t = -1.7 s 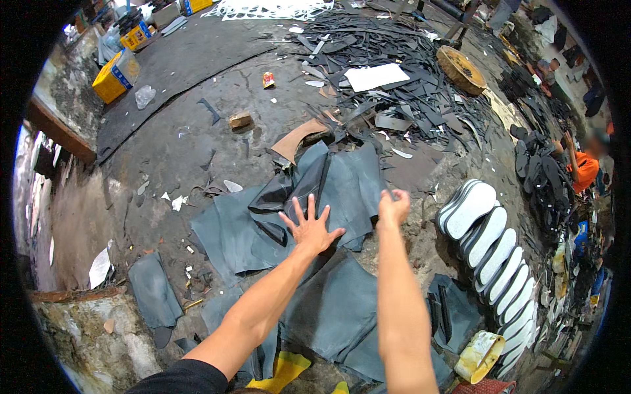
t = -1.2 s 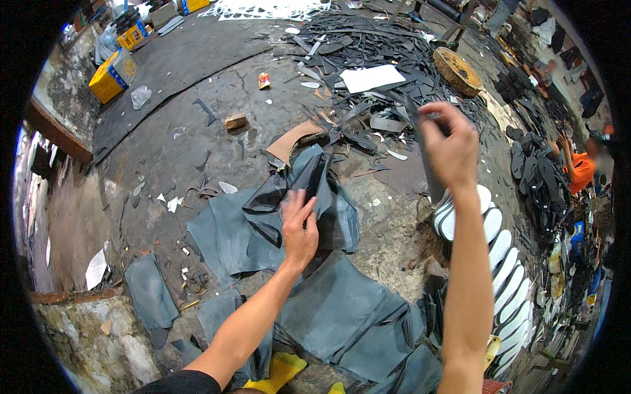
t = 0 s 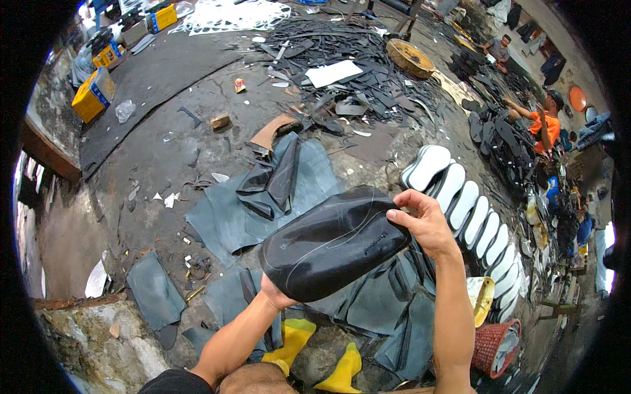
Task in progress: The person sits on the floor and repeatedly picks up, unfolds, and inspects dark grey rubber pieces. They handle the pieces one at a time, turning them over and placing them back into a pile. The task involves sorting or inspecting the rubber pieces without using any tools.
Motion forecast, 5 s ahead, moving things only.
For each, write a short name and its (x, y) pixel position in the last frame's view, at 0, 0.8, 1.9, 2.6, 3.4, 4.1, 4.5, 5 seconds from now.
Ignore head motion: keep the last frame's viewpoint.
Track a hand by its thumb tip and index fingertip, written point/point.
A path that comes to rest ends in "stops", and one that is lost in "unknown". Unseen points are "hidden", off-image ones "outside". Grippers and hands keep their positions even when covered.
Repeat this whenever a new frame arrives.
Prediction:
dark grey rubber piece: (335, 243) (190, 293) (149, 283) stops
dark grey rubber piece: (317, 175) (317, 175) (315, 177) (324, 145) (292, 255) (266, 267) (256, 271) (240, 277)
left hand: (279, 246)/(311, 241) (184, 294)/(180, 286) (298, 205)/(293, 192) (302, 176)/(319, 175) (242, 213)/(269, 184) (228, 252)/(274, 239) (230, 241)/(256, 228) (217, 245)/(235, 217)
right hand: (388, 217)/(392, 206) (229, 333)/(214, 314) (333, 200)/(348, 190) (335, 159)/(328, 145) (279, 318)/(266, 302) (296, 331)/(280, 325) (292, 344)/(282, 336) (305, 298)/(299, 262)

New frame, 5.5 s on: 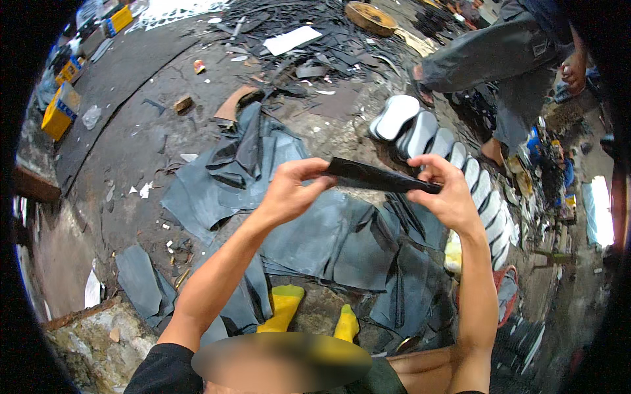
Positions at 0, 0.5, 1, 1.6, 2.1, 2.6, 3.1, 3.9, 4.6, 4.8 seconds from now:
dark grey rubber piece: (380, 177) (392, 199) (413, 211) (414, 204) stops
dark grey rubber piece: (249, 140) (249, 140) (249, 140) (251, 134) (257, 135) (262, 123) (341, 61) (247, 193) (305, 227) (336, 221)
dark grey rubber piece: (228, 163) (228, 163) (228, 163) (228, 163) (229, 166) (225, 159) (247, 161) (244, 161) stops
left hand: (332, 181)/(335, 171) (393, 162)/(397, 154) (398, 290)/(415, 279) (254, 158)/(239, 148) (234, 143)/(231, 142) (250, 172)/(245, 170) (247, 169)/(246, 173) (235, 168)/(269, 145) (264, 211)/(308, 213) (279, 183)/(322, 189)
right hand: (411, 198)/(413, 170) (446, 205)/(452, 197) (458, 227)/(450, 220) (423, 196)/(429, 185) (259, 165)/(273, 144) (299, 118)/(308, 111) (390, 50)/(396, 46) (279, 267)/(279, 236) (376, 192)/(379, 153) (407, 207)/(406, 159)

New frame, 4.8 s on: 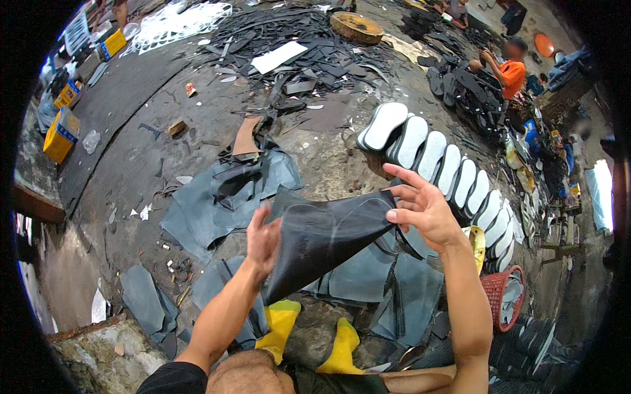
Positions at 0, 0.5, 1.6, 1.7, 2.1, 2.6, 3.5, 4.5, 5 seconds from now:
dark grey rubber piece: (320, 236) (368, 250) (357, 254) (357, 254) (357, 254) (357, 254) (357, 254) (357, 254) hidden
dark grey rubber piece: (237, 177) (237, 177) (237, 177) (237, 177) (237, 177) (227, 176) (198, 197) (248, 248) (357, 260)
curved brown scrap: (246, 136) (246, 136) (255, 86) (270, 58) (271, 45) hidden hidden hidden hidden
left hand: (262, 203)/(305, 206) (327, 259)/(346, 254) (260, 206)/(255, 196) (261, 206)/(254, 194) (262, 206)/(251, 192) (246, 199)/(232, 190) (189, 208)/(188, 195) (229, 218)/(251, 192) (343, 214)/(340, 210)
right hand: (389, 218)/(387, 169) (388, 294)/(380, 285) (261, 80)/(270, 86) (280, 42)/(286, 51) (273, 83)/(279, 68) (240, 162)/(232, 153) (198, 192)/(210, 171) (264, 323)/(253, 312) (385, 293)/(393, 288)

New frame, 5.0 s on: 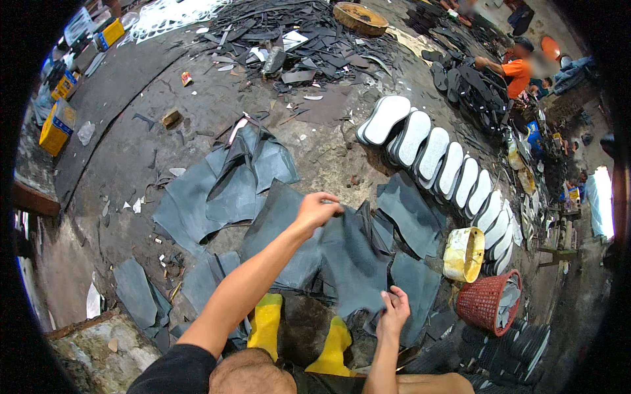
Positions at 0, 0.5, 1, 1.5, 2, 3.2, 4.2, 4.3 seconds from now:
dark grey rubber piece: (174, 223) (174, 223) (174, 223) (170, 225) (156, 202) (243, 144) (314, 137) (285, 157)
small pale oval scrap: (177, 171) (177, 171) (177, 171) (177, 171) hidden (170, 182) (120, 190) (120, 190)
left hand: (340, 211)/(337, 206) (330, 194)/(330, 186) (191, 211)/(173, 219) (178, 209)/(171, 201) (128, 190)/(130, 177) (135, 159)/(195, 122) (205, 125)/(209, 143) (199, 144)/(219, 159)
right hand: (381, 294)/(389, 288) (373, 291)/(377, 293) (316, 244)/(323, 228) (226, 231)/(211, 206) (246, 200)/(241, 185) (356, 103)/(346, 93) (337, 119)/(345, 98) (304, 144)/(305, 120)

